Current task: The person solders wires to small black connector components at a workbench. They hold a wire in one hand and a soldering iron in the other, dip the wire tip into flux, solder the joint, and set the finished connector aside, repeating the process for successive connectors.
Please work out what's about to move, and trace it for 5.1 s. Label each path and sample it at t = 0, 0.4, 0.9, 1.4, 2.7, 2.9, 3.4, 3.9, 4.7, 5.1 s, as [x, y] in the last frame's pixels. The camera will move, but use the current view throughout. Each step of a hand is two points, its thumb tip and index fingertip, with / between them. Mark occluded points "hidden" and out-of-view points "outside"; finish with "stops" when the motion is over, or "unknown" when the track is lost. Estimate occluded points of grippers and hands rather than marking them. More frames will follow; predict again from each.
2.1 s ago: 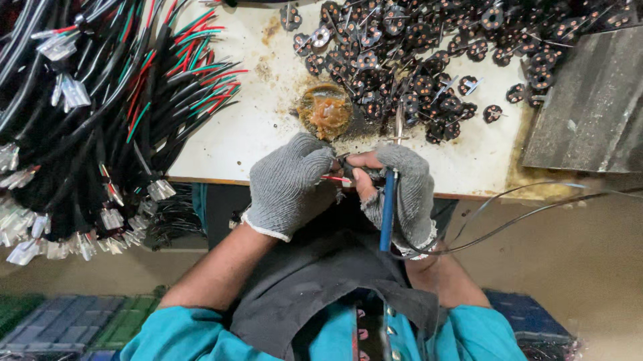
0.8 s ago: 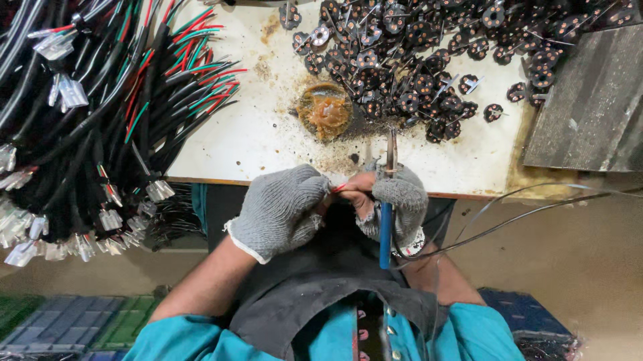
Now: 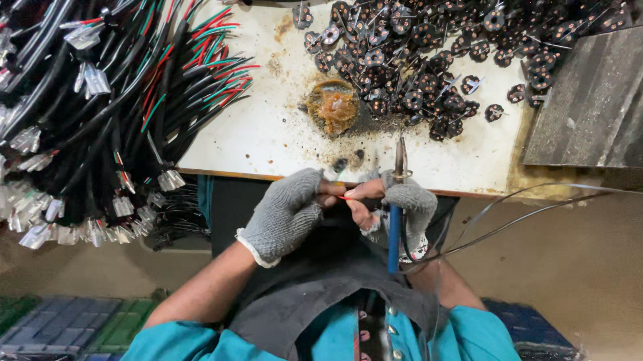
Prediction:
blue-handled soldering iron: [396, 209] [392, 204] [393, 203] [393, 197] [393, 202] [401, 203] [401, 186] [401, 186] [398, 197] [403, 196]
black cable with round connector attached: [330, 191] [327, 187] [327, 189] [327, 188] [326, 188] [322, 191] [276, 120] [275, 119] [298, 199] [334, 194]
left hand: [331, 203]/[338, 192] [330, 199]/[325, 194] [338, 203]/[330, 197] [336, 200]/[332, 193] [338, 202]/[330, 196] [332, 189]/[321, 188] [301, 127]/[289, 127] [300, 124]/[290, 125] [309, 211]/[301, 204] [340, 218]/[331, 211]
right hand: [355, 195]/[357, 193] [348, 193]/[352, 193] [352, 194]/[380, 185] [343, 204]/[356, 184] [349, 193]/[353, 191] [353, 198]/[358, 194] [365, 170]/[370, 163] [365, 168]/[370, 163] [353, 183]/[364, 161] [358, 189]/[364, 174]

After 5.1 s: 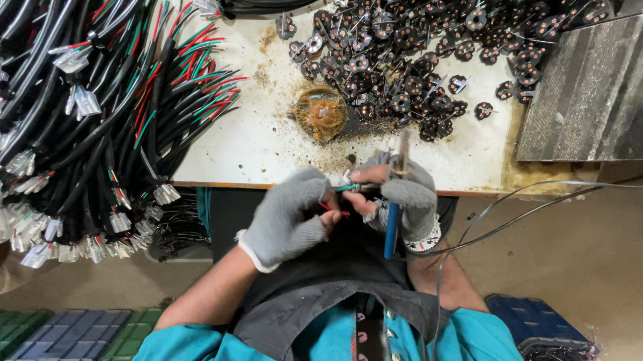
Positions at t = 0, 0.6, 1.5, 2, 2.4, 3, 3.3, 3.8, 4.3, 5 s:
blue-handled soldering iron: [396, 198] [368, 196] [376, 222] [371, 229] [370, 229] [381, 227] [381, 227] [372, 231] [373, 235] [465, 161]
black cable with round connector attached: [328, 199] [321, 180] [321, 176] [321, 176] [322, 175] [322, 176] [324, 175] stops
left hand: [334, 222]/[325, 216] [320, 191]/[314, 180] [325, 180]/[317, 175] [326, 184]/[318, 177] stops
right hand: [351, 192]/[356, 177] [346, 187]/[347, 195] [344, 223]/[352, 189] [355, 224]/[347, 212] [358, 224]/[348, 213] [363, 219]/[357, 205] [362, 222]/[356, 207] [357, 225]/[358, 225] [358, 226]/[355, 225] [421, 141]/[446, 135]

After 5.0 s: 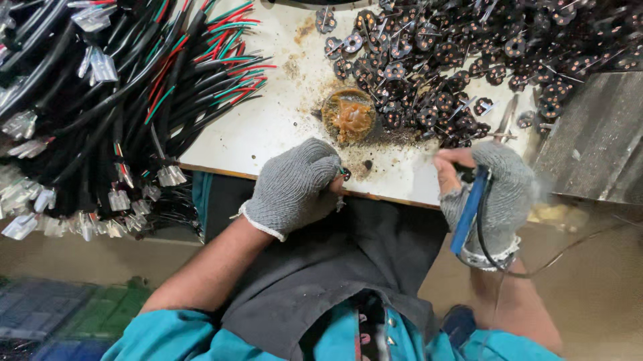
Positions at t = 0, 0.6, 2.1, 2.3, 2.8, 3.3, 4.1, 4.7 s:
blue-handled soldering iron: [480, 183] [397, 211] [379, 207] [376, 206] [397, 182] [392, 191] [391, 190] [449, 229]
black cable with round connector attached: [339, 175] [340, 177] [339, 178] [312, 187] hidden hidden hidden hidden
small round black connector: hidden [370, 186] [375, 161] [375, 161] [369, 162] [364, 163] stops
black cable with loose colored wire ends: hidden hidden hidden hidden hidden hidden [173, 113] [335, 213]
left hand: [337, 189]/[333, 175] [338, 183]/[333, 174] [336, 183]/[331, 177] [303, 199]/[301, 177] [417, 133]/[430, 81] [170, 154]/[144, 150] [176, 145]/[148, 103] [278, 237]/[296, 216]
right hand: [440, 157]/[465, 155] [378, 188]/[381, 183] [361, 187]/[352, 174] [357, 186]/[352, 178] [392, 171]/[388, 144] [364, 173]/[372, 165] [361, 174]/[370, 159] [390, 217]/[394, 204]

